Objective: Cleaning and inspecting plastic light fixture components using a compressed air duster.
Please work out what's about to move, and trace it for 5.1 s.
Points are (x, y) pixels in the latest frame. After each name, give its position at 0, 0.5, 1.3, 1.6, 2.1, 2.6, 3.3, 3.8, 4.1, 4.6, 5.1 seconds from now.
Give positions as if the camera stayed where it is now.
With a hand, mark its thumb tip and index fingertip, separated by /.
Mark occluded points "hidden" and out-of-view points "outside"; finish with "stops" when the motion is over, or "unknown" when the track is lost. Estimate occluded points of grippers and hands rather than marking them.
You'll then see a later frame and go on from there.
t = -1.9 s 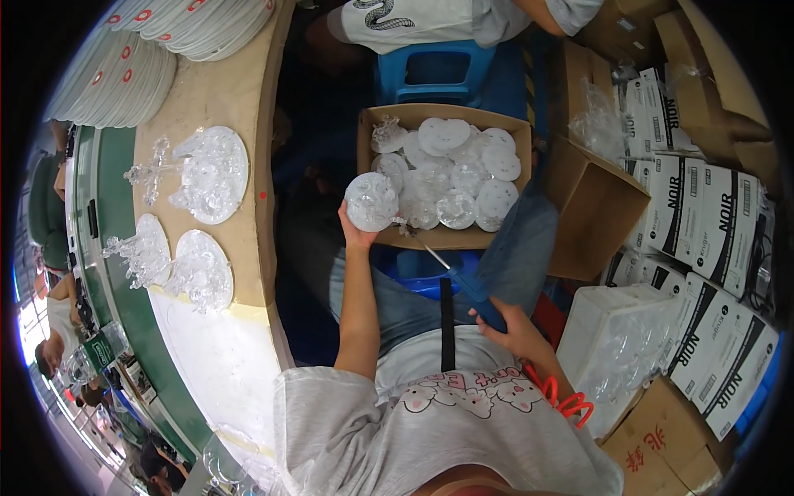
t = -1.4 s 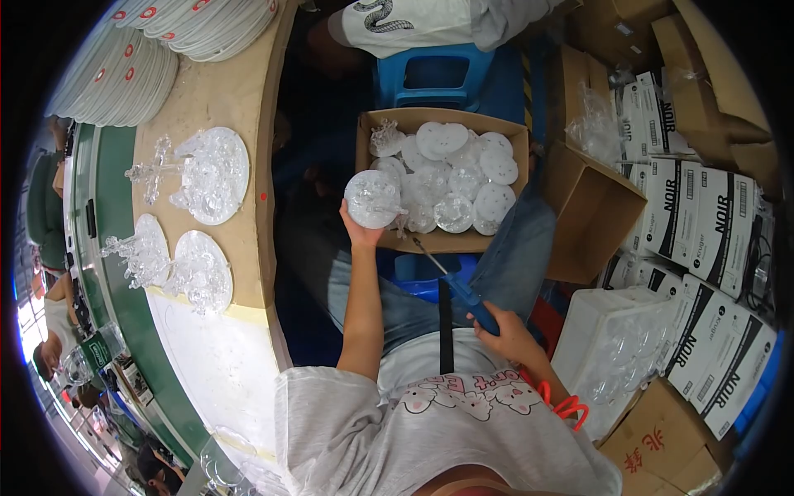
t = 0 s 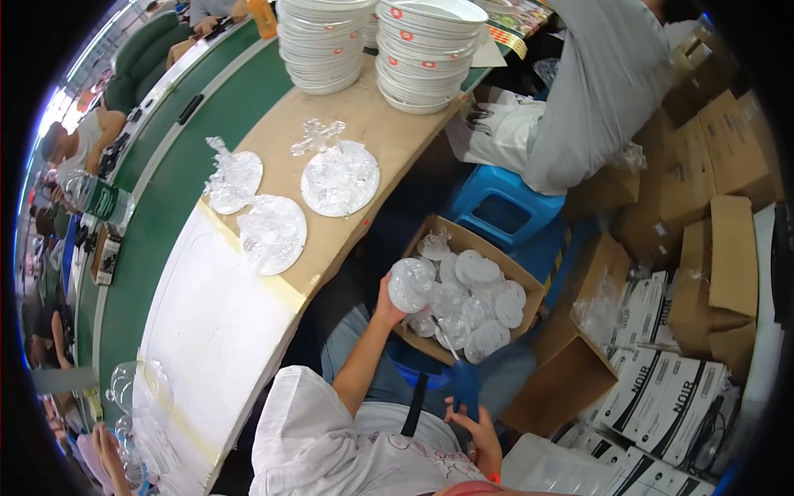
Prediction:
blue air duster gun: (464, 384) (519, 384) (506, 388) (507, 388) (499, 395) (480, 380) (461, 386) (468, 383) stops
clear plastic ornament on white disc: (412, 285) (321, 305) (214, 294) stops
left hand: (389, 271)/(413, 265) (266, 303)/(304, 277) (179, 315)/(190, 295) (177, 331)/(168, 314) (446, 327)/(440, 299) (417, 344)/(417, 323) (415, 348)/(413, 336) stops
right hand: (456, 416)/(453, 403) (502, 409)/(500, 395) (492, 410)/(488, 398) (494, 408)/(489, 396) (483, 415)/(480, 405) (469, 399)/(471, 393) (454, 394)/(445, 395) (461, 391)/(449, 389) stops

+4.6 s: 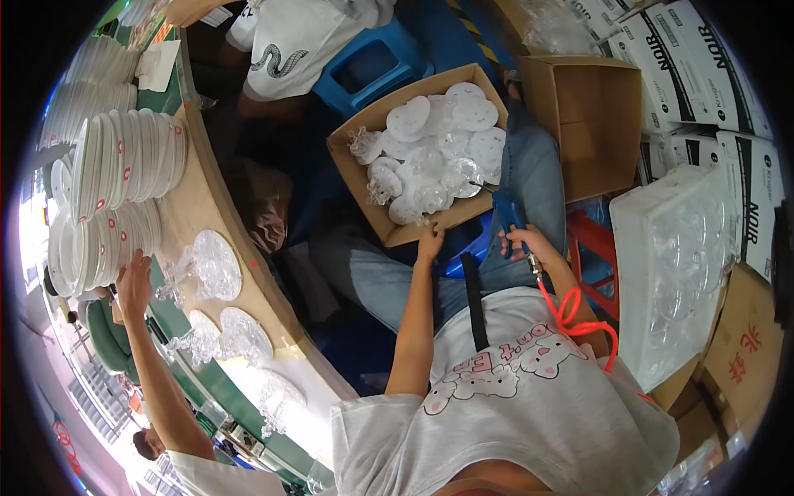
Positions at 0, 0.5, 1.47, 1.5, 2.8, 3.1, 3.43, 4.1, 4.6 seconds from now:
blue air duster gun: (507, 216) (509, 217) (512, 214) (511, 212) (514, 208) (515, 208) (499, 223) (516, 194) (529, 187)
left hand: (442, 229)/(435, 220) (444, 229)/(437, 221) (449, 227)/(440, 220) (450, 226)/(441, 220) (456, 214)/(450, 209) (457, 212)/(450, 207) (439, 203)/(424, 205) (406, 178)/(401, 199) (409, 174)/(411, 187)
right hand: (509, 233)/(501, 236) (509, 234)/(503, 236) (513, 229)/(504, 231) (514, 229)/(505, 231) (518, 220)/(509, 226) (518, 220)/(509, 227) (499, 241)/(497, 243) (518, 211)/(511, 211) (528, 203)/(519, 205)

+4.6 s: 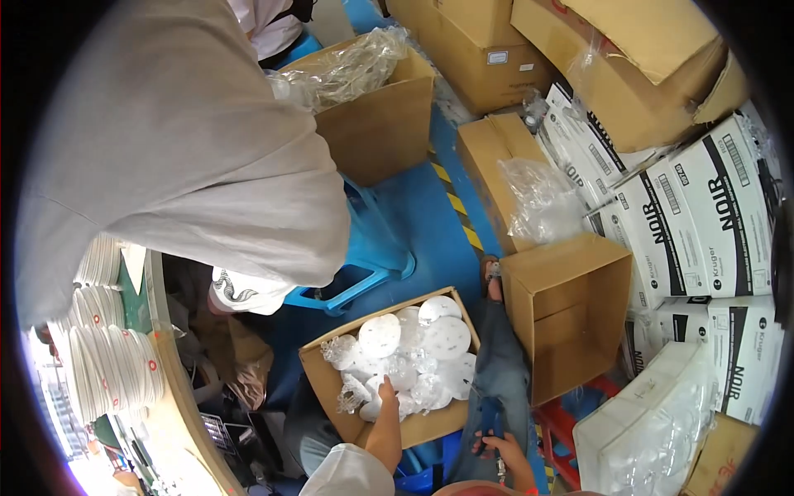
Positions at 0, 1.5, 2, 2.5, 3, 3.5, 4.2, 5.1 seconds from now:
blue air duster gun: (490, 419) outside (421, 492) (421, 489) (417, 487) (418, 481) (417, 487) (412, 486)
clear plastic ornament on white disc: (403, 378) (368, 410) (401, 406) (389, 408) (381, 406) (384, 407) (383, 412) (381, 416)
left hand: (381, 373)/(384, 380) (340, 416)/(355, 399) (378, 407)/(385, 394) (367, 409)/(376, 396) (357, 408)/(363, 393) (357, 412)/(374, 397) (358, 415)/(374, 401) (354, 420)/(370, 406)
right hand: (486, 437)/(478, 434) outside outside outside outside outside/(429, 491) outside/(429, 494) outside/(425, 494)

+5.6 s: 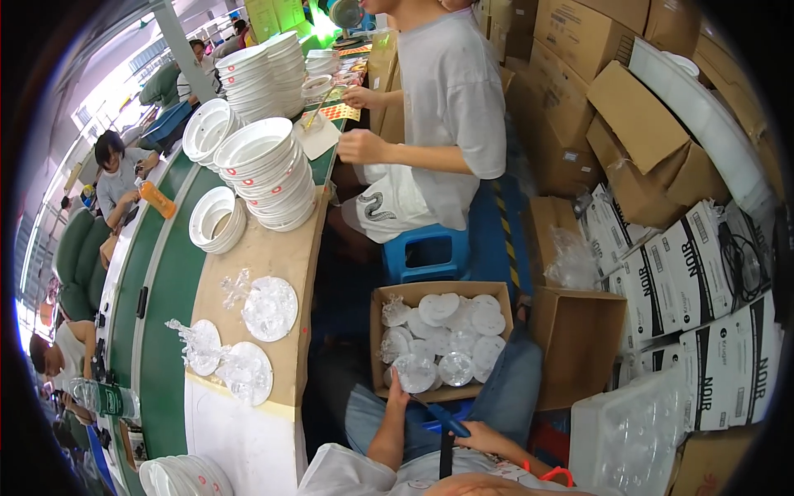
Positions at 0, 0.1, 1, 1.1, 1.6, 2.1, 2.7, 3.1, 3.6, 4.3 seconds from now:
blue air duster gun: (447, 419) (447, 418) (463, 405) (466, 406) (472, 415) (475, 405) (465, 402) (478, 399) (477, 411) (448, 417)
clear plastic ornament on white disc: (414, 372) (414, 371) (411, 357) (408, 357) (401, 350) (391, 360) (404, 362) (397, 362) (385, 362) (388, 362)
left hand: (392, 365)/(407, 361) (392, 364)/(407, 361) (393, 353)/(405, 347) (391, 354)/(402, 347) (381, 348)/(396, 343) (371, 357)/(383, 352) (381, 357)/(397, 356) (370, 360)/(388, 355) (359, 364)/(374, 354) (359, 364)/(375, 354)
right hand: (455, 440)/(452, 433) (456, 440)/(453, 433) (475, 426)/(468, 420) (478, 427)/(472, 422) (482, 432)/(479, 423) (485, 423)/(482, 414) (477, 421)/(475, 405) (488, 419)/(486, 406) (491, 423)/(489, 411) (464, 434)/(462, 419)

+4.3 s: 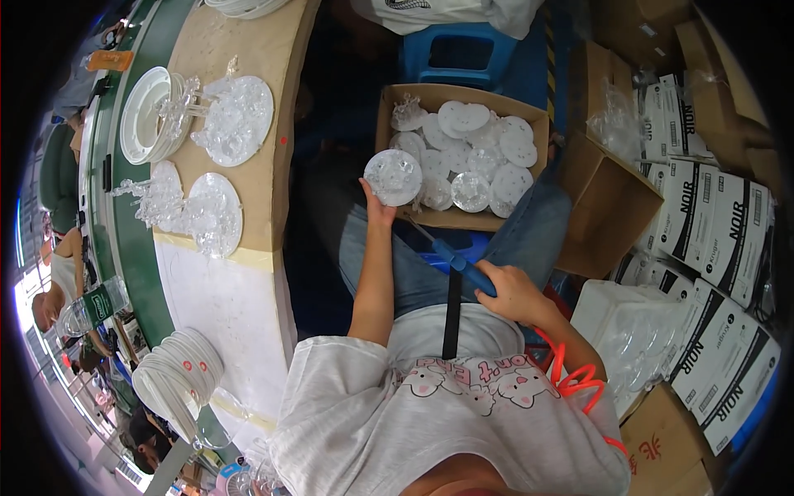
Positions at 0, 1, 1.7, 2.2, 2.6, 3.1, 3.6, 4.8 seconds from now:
blue air duster gun: (463, 267) (466, 262) (454, 276) (582, 209) (491, 235) (520, 253) (512, 250) (525, 274)
clear plastic ornament on white disc: (393, 177) hidden (398, 179) (398, 183) (399, 187) (290, 293) (218, 299) (217, 310)
right hand: (479, 294)/(478, 273) (480, 291)/(480, 272) (469, 301)/(467, 286) (544, 261)/(548, 239) (494, 267)/(498, 252) (514, 277)/(512, 267) (502, 278)/(500, 266) (520, 299)/(521, 288)

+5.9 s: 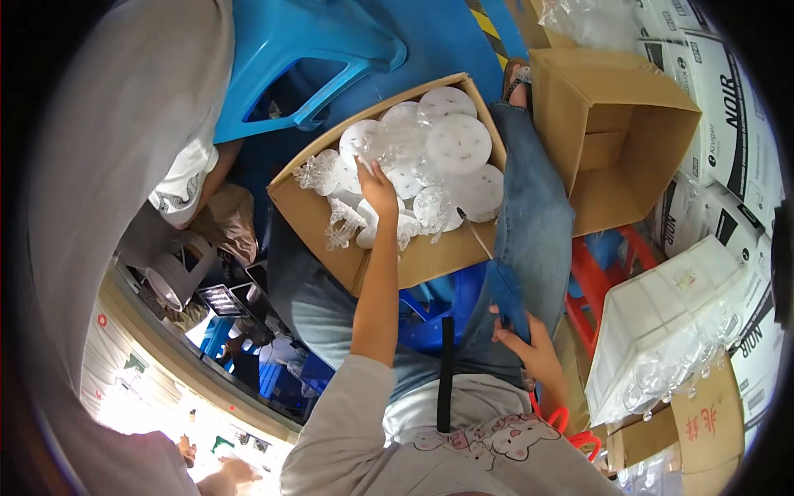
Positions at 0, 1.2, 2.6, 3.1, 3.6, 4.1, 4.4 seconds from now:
blue air duster gun: (507, 299) (435, 359) (437, 389) (440, 390) (475, 390) (484, 342) (501, 331)
clear plastic ornament on white disc: (363, 145) (365, 266) (355, 270) (360, 274) (311, 351) (267, 430) (252, 422)
left hand: (374, 161)/(359, 156) (349, 268)/(359, 241) (334, 278)/(346, 250) (336, 282)/(349, 251) (296, 364)/(301, 329) (272, 450)/(263, 425) (253, 442)/(245, 428)
right hand: (498, 333)/(496, 311) (456, 383)/(454, 368) (456, 409)/(458, 391) (454, 414)/(455, 396) (479, 415)/(474, 398) (489, 368)/(486, 351) (503, 358)/(501, 341)

